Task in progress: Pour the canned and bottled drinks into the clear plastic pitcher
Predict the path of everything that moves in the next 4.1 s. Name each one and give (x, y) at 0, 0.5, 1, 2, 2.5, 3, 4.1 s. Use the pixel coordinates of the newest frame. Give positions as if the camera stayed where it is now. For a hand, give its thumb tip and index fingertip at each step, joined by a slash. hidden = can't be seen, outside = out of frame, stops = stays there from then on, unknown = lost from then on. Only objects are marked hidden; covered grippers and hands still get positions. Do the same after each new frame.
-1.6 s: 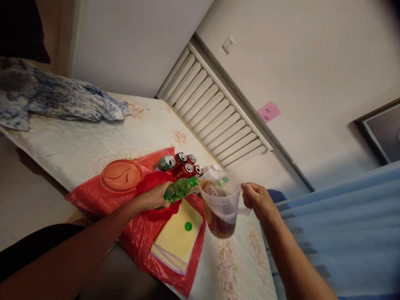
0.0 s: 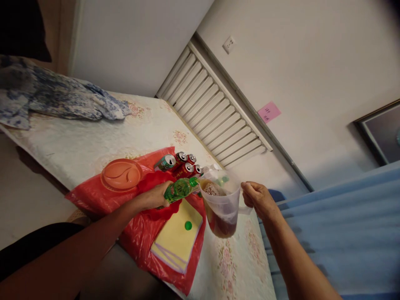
clear plastic pitcher: (221, 206) (221, 206) (221, 205) (221, 206) (219, 208) (215, 208) (178, 180)
green plastic bottle: (179, 189) (179, 189) (179, 189) (180, 189) (179, 189) (179, 188) (157, 152)
right hand: (240, 182)/(250, 196) (240, 182)/(250, 196) (240, 181)/(250, 196) (240, 182)/(250, 196) (240, 184)/(250, 199) (242, 194)/(249, 210) (205, 184)/(206, 196)

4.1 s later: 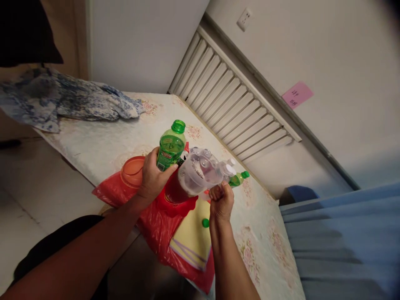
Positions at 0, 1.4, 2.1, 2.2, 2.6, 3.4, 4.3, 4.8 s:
green plastic bottle: (170, 148) (177, 184) (217, 243) (219, 247) (220, 250) (225, 259) (222, 256) (230, 258)
green bottle cap: (206, 223) (212, 227) (305, 287) (313, 295) outside outside outside (270, 255)
left hand: (174, 164)/(164, 149) (185, 203)/(172, 182) (212, 264)/(209, 231) (213, 268)/(212, 235) (211, 272)/(213, 238) (214, 278)/(220, 245) (212, 276)/(216, 243) (225, 287)/(224, 249)
right hand: (222, 180)/(224, 194) (206, 225)/(206, 221) (268, 262)/(265, 247) (274, 267)/(268, 252) (281, 275)/(274, 261) (284, 282)/(278, 273) (278, 269)/(270, 264) (250, 296)/(246, 253)

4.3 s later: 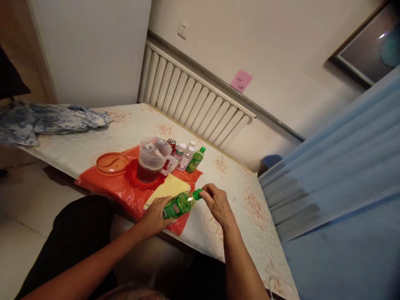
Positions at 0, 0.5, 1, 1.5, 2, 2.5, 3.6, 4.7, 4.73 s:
green plastic bottle: (179, 205) (183, 202) (196, 205) (224, 194) (225, 181) (217, 174) (213, 169) stops
green bottle cap: (199, 193) (199, 187) (208, 192) (239, 184) (238, 173) (227, 167) (220, 163) stops
left hand: (171, 218)/(175, 198) (177, 218)/(179, 199) (185, 224)/(189, 203) (172, 193)/(172, 192) (168, 195)/(168, 197) stops
right hand: (200, 191)/(201, 193) (185, 212)/(190, 194) (183, 220)/(188, 207) (216, 201)/(220, 197) (219, 187)/(222, 187) (212, 179)/(215, 178) (202, 181)/(207, 178) stops

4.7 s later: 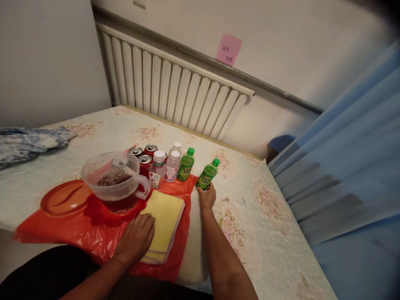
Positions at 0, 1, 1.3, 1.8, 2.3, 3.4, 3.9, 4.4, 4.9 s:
green plastic bottle: (186, 165) (186, 165) (186, 165) (186, 165) (186, 165) (186, 165) (186, 165) (185, 172) (178, 208)
green bottle cap: (191, 151) (191, 151) (191, 151) (191, 151) (191, 151) (191, 151) (191, 151) (193, 160) (195, 188)
left hand: (153, 225)/(155, 221) (153, 225)/(156, 222) (153, 224)/(156, 221) (153, 224)/(156, 221) (153, 225)/(155, 222) (151, 224)/(154, 224) (150, 225)/(154, 226) (150, 225)/(154, 226) (161, 230)/(156, 208)
right hand: (200, 187)/(206, 183) (200, 187)/(206, 182) (199, 187)/(206, 182) (199, 187)/(206, 182) (199, 187)/(206, 183) (199, 196)/(203, 192) (188, 158)/(194, 146) (191, 164)/(189, 157) (188, 193)/(185, 183)

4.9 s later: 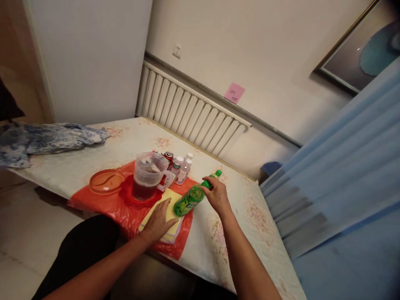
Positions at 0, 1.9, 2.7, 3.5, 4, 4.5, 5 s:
clear plastic pitcher: (148, 177) (148, 177) (148, 177) (148, 176) (168, 172) (182, 182) (180, 182)
green plastic bottle: (189, 200) hidden (146, 239) (136, 233) (132, 189) (158, 177) (162, 179)
green bottle cap: (206, 184) (177, 210) (170, 209) stops
right hand: (202, 186)/(200, 179) (177, 203)/(177, 205) (173, 207)/(169, 205) (169, 170)/(168, 181) (194, 160)/(196, 170) (206, 167)/(210, 178) (203, 164)/(209, 177)

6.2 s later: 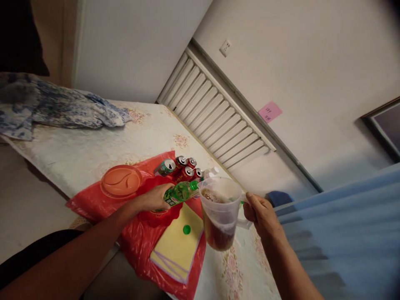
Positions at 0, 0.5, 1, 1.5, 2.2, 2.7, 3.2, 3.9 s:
right hand: (246, 191)/(252, 210) (246, 189)/(254, 206) (246, 187)/(254, 205) stops

